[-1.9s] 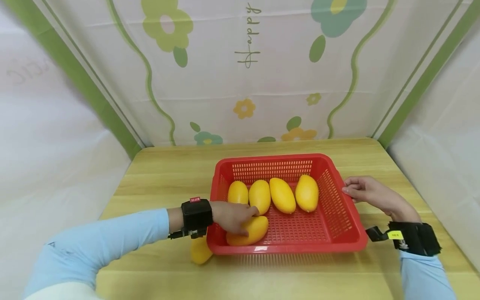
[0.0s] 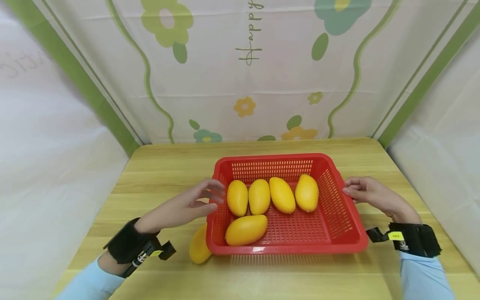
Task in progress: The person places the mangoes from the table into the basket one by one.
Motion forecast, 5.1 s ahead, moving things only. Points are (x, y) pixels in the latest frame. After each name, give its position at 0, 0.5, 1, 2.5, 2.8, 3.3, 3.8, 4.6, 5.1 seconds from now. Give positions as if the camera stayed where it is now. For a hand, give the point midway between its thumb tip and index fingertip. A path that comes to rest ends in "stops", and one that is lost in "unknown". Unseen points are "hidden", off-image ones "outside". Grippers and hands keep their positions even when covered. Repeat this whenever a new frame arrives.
yellow mango: (201, 245) (201, 245) (201, 245) (199, 239) (197, 238) (196, 234) (195, 232) (186, 220) (181, 215)
left hand: (219, 202) (198, 208) (202, 230) (210, 240) (204, 238) (205, 227) (202, 225) (190, 215) (187, 208)

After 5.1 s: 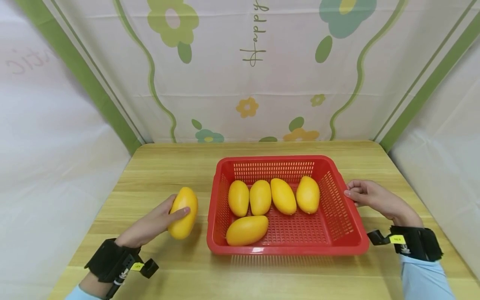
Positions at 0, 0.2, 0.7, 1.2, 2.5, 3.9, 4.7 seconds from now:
yellow mango: (183, 213) (184, 211) (188, 207) (200, 201) (229, 193) (264, 192) (282, 196)
left hand: (188, 207) (189, 207) (194, 203) (205, 197) (237, 188) (271, 188) (290, 197)

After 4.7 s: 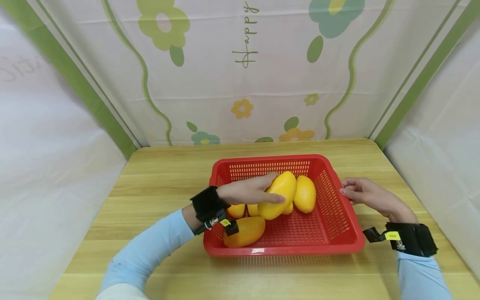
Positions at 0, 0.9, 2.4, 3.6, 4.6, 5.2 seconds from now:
yellow mango: (277, 196) (293, 210) (289, 232) (284, 229) stops
left hand: (286, 196) (302, 207) (298, 234) (292, 217) (204, 168) (183, 166)
right hand: (343, 194) (343, 194) (342, 194) (343, 195) (347, 186) (373, 162)

